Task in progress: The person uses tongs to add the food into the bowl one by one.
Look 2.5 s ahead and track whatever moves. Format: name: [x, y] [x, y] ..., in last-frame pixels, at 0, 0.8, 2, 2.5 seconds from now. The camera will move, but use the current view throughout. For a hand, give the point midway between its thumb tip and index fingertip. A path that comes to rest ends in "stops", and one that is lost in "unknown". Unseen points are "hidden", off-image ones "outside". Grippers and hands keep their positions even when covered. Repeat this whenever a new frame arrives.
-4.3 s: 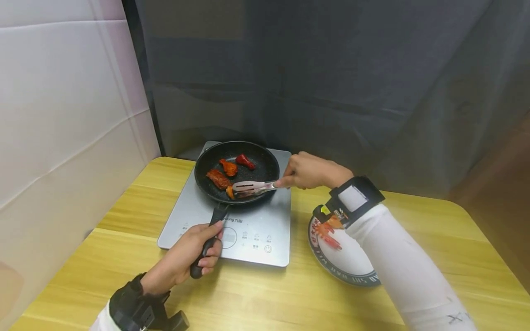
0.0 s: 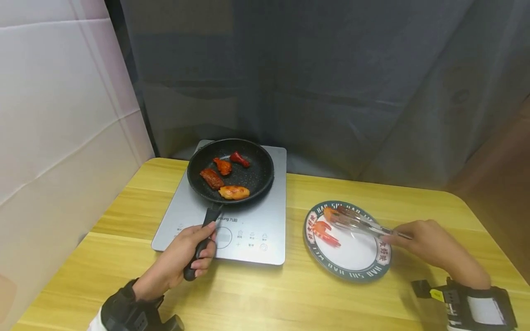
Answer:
metal tongs: [364, 224] [363, 225] [290, 181] hidden
golden chicken wing: [334, 215] [336, 213] [262, 176] hidden
right hand: [391, 239] [392, 237] [326, 193] unknown

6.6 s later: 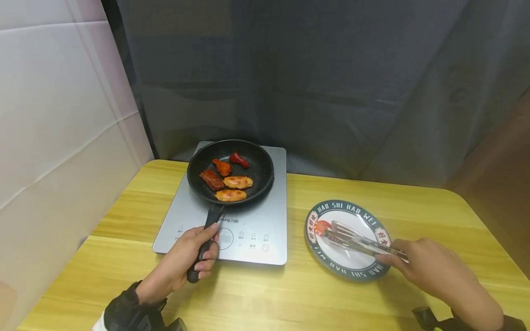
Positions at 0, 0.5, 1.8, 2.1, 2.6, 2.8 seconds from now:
metal tongs: [361, 242] [361, 242] [332, 201] [295, 186] [274, 171] [272, 167]
red shrimp: [326, 231] [330, 229] [297, 193] [266, 183] [253, 174] [253, 172]
right hand: [390, 259] [392, 261] [372, 219] [339, 201] [309, 177] [301, 171]

